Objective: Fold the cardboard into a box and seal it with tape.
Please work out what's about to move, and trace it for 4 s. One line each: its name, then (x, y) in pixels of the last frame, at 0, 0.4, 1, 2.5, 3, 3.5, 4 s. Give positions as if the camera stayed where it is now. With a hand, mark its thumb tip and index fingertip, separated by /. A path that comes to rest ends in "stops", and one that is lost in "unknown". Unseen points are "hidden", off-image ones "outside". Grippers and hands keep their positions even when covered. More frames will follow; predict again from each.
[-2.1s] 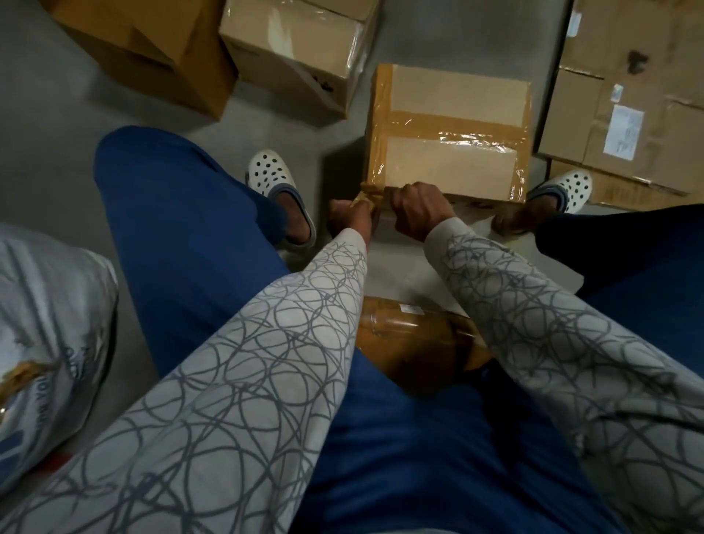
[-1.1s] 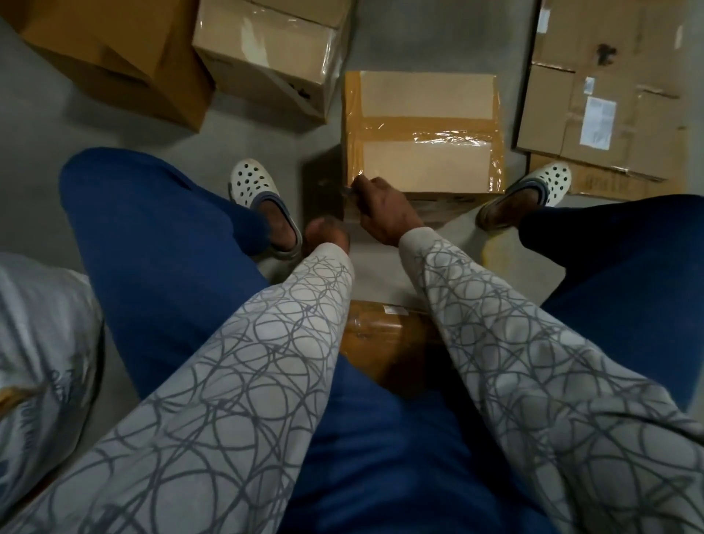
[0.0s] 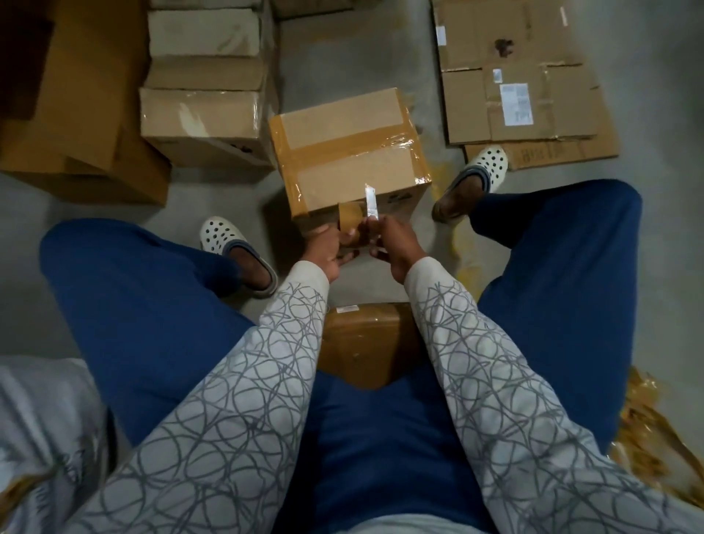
small taped cardboard box: (350, 163) (350, 163) (346, 154) (355, 156) (350, 144) (359, 151) (359, 148)
brown tape roll: (351, 221) (361, 296) (384, 250) (389, 260) stops
blue box cutter: (372, 204) (376, 244) (367, 287) stops
left hand: (355, 235)/(352, 222) (361, 235)/(345, 234) (316, 193)/(295, 198) (275, 165)/(307, 158) (289, 191)/(304, 175) (349, 224)/(333, 198) (347, 178)/(330, 148)
right hand: (370, 226)/(360, 222) (380, 247)/(392, 248) (396, 229)/(399, 240) (446, 150)/(415, 162) (434, 156)/(416, 167) (384, 189)/(405, 184) (379, 175)/(395, 153)

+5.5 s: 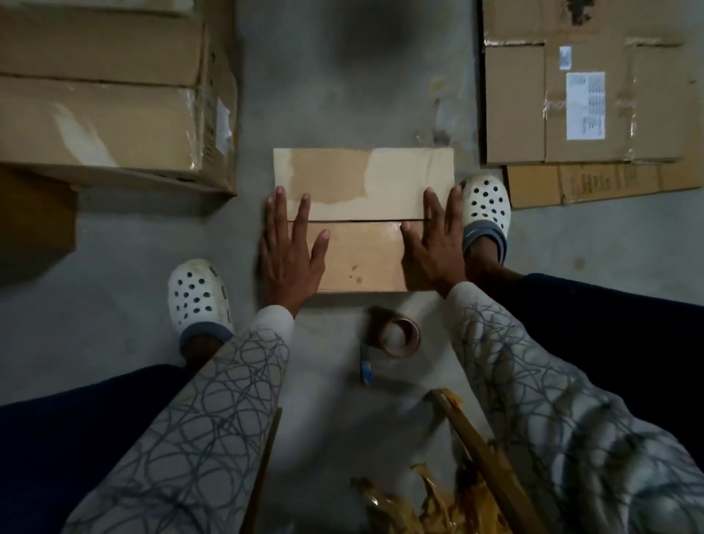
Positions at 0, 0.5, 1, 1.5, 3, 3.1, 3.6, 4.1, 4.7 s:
small taped cardboard box: (364, 220) (347, 206) (223, 60) outside hidden hidden outside stops
cardboard box with white shipping label: (585, 77) (585, 77) (585, 77) (585, 77) (585, 77) (555, 62) (528, 82) outside (344, 170)
left hand: (324, 233)/(304, 198) (285, 244)/(244, 197) (27, 72)/outside outside (476, 143)/(469, 129) (481, 149)/(470, 141) (526, 73)/(506, 109) (465, 209)/(422, 183) (327, 463)/(338, 456)
right hand: (407, 226)/(433, 192) (407, 249)/(434, 223) (230, 199)/(294, 75) outside (496, 149)/(496, 166) (507, 135)/(500, 158) (506, 120)/(501, 121) (606, 259)/(508, 276) outside/(335, 386)

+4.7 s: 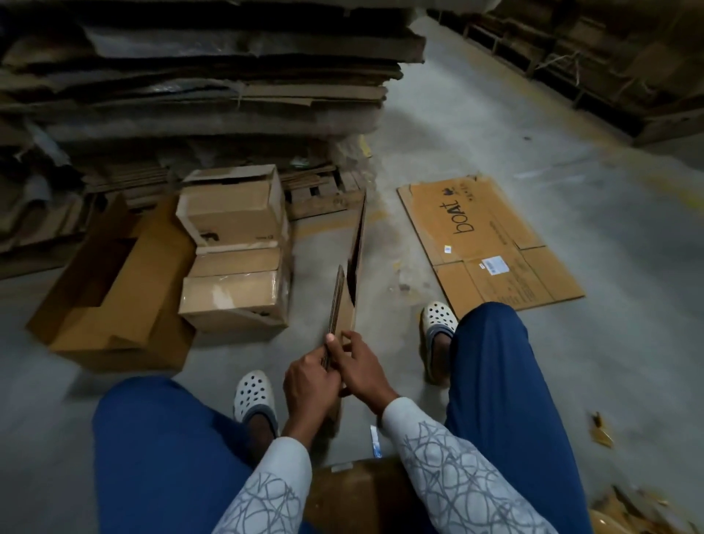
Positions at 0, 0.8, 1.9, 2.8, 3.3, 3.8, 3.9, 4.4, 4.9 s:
cardboard box with white shipping label: (345, 297) (327, 321) (331, 300) (327, 292) (335, 292) (331, 296) (329, 297) (332, 300) (343, 311)
left hand: (333, 354)/(338, 359) (312, 365)/(305, 361) (267, 326)/(252, 319) (330, 369)/(328, 329) (309, 270)/(283, 228) (308, 316)/(305, 287) (318, 321)/(307, 293) (312, 340)/(298, 302) (315, 349)/(295, 308)
right hand: (324, 331)/(336, 331) (340, 345)/(349, 332) (354, 326)/(362, 304) (376, 371)/(377, 322) (358, 364)/(361, 318) (364, 353)/(369, 310) (367, 352)/(368, 320) (400, 305)/(423, 280) (390, 321)/(389, 310)

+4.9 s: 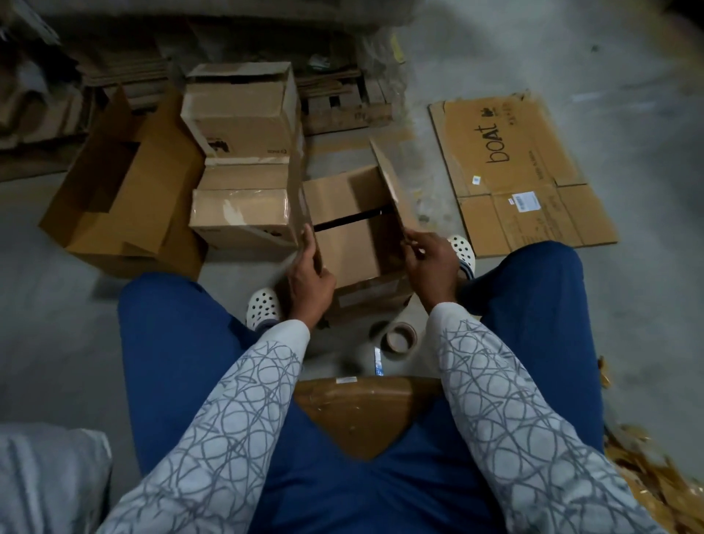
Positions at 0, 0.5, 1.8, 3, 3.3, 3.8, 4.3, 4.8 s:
cardboard box with white shipping label: (357, 233) (357, 226) (355, 219) stops
brown tape roll: (399, 339) (399, 339) (396, 330) (349, 282) (359, 289) stops
left hand: (325, 270)/(306, 225) (378, 285)/(376, 253) (385, 329)/(370, 306) (354, 302)/(341, 255) (337, 270)/(356, 280) (355, 268)/(362, 263) (333, 263)/(362, 286) (338, 264)/(356, 276)
right hand: (407, 247)/(407, 235) (390, 286)/(380, 272) (393, 319)/(400, 325) (365, 279)/(363, 269) (368, 301)/(366, 257) (361, 300)/(369, 267) (368, 291)/(362, 289) (366, 287)/(357, 285)

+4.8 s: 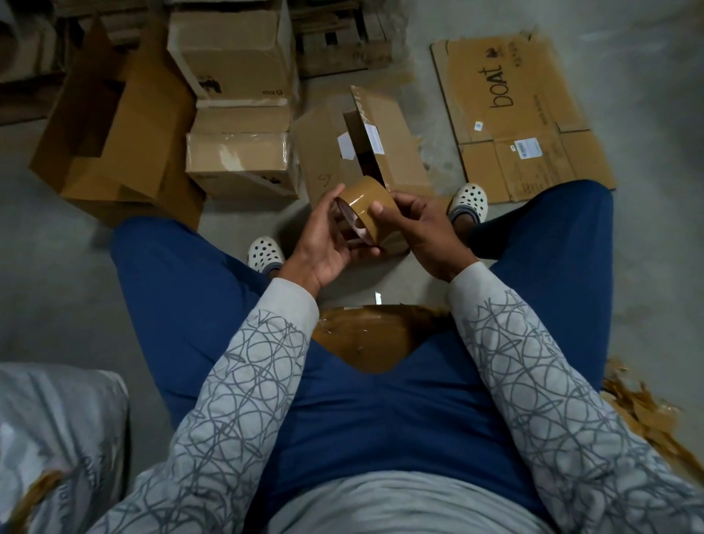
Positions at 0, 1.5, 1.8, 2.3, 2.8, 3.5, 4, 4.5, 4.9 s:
brown tape roll: (366, 210) (388, 206) (387, 204) (391, 213) (386, 207) (386, 202) (381, 179) (373, 179) (375, 181)
left hand: (347, 187)/(363, 204) (359, 210)/(363, 201) (359, 206)/(358, 201) (363, 213)/(364, 213) (356, 216)/(359, 205) (372, 213)/(364, 208) (375, 210)/(365, 193) (375, 220)/(373, 199) (378, 219)/(375, 202)
right hand: (376, 207)/(367, 206) (376, 221)/(366, 208) (378, 219)/(370, 206) (384, 224)/(373, 216) (382, 231)/(367, 215) (388, 221)/(377, 206) (392, 194)/(385, 190) (391, 197)/(384, 193) (390, 201)/(389, 185)

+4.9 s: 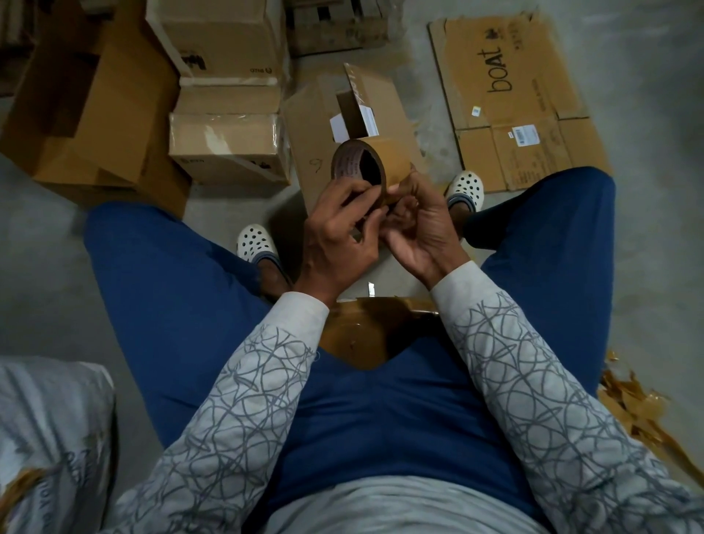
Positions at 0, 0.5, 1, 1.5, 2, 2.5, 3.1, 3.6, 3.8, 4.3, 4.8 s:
brown tape roll: (371, 166) (375, 165) (370, 153) (368, 155) (369, 162) (368, 163) (363, 180) (373, 196) (375, 193) (382, 186) (383, 201)
left hand: (373, 208)/(371, 189) (361, 198)/(355, 181) (359, 194)/(352, 177) (357, 196)/(352, 179) (358, 198)/(353, 181) (356, 195)/(349, 178) (373, 188)/(358, 153) (352, 185)/(351, 188) (372, 198)/(362, 187) (369, 183)/(358, 147) (367, 184)/(369, 187)
right hand: (387, 189)/(386, 171) (391, 169)/(375, 166) (399, 170)/(381, 164) (397, 173)/(385, 170) (391, 183)/(377, 175) (396, 175)/(386, 176) (376, 195)/(369, 170) (374, 206)/(366, 184) (381, 205)/(372, 184) (401, 187)/(389, 172) (395, 196)/(382, 181)

